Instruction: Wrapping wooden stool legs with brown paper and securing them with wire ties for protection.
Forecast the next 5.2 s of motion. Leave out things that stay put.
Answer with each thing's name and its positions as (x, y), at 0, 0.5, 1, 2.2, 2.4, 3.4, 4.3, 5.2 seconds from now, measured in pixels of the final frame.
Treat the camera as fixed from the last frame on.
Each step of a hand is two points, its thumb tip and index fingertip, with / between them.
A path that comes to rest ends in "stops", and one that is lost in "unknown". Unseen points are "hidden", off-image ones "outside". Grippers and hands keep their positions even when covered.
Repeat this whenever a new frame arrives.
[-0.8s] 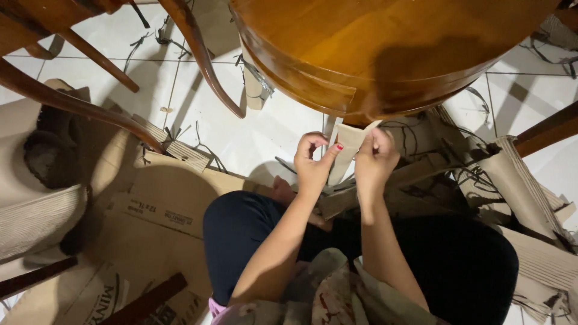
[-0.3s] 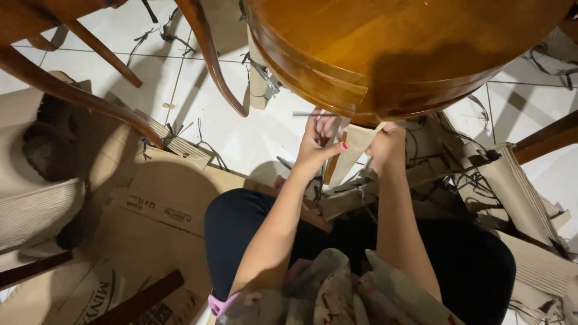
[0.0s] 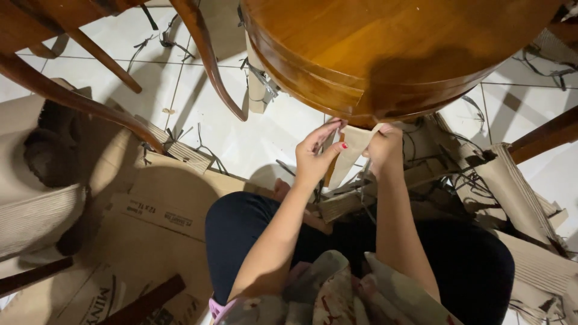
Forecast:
brown paper leg wrap: (350, 153) (346, 155) (344, 156) (360, 145) (360, 147) (348, 153) stops
thin dark tie strip: (334, 134) (331, 140) (324, 144) (361, 163) (363, 167) (362, 157) (350, 137) (342, 146)
left hand: (350, 145)/(338, 123) (338, 139)/(337, 137) (317, 135)/(322, 137) (374, 192)/(374, 189) (378, 200)/(378, 199) (352, 149)/(355, 151) (349, 144)/(346, 143) (333, 149)/(333, 147)
right hand: (368, 129)/(361, 129) (350, 154)/(354, 127) (338, 142)/(359, 145) (348, 155)/(390, 145) (350, 156)/(386, 152) (359, 180)/(357, 187) (353, 157)/(350, 151) (353, 152)/(349, 150)

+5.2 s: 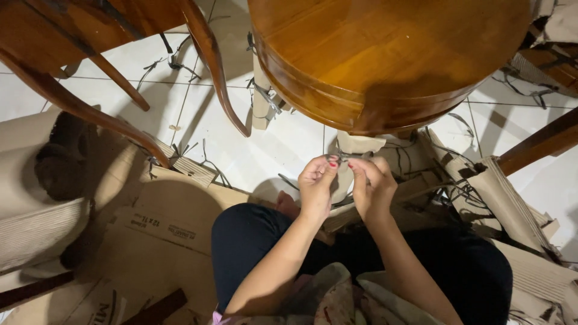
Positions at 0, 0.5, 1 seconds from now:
thin dark tie strip: (343, 157) (339, 157) (329, 145)
left hand: (334, 160)/(334, 158) (312, 152)/(314, 153) (304, 131)/(305, 130)
right hand: (353, 162)/(350, 161) (357, 169)/(353, 180) (367, 169)/(364, 164)

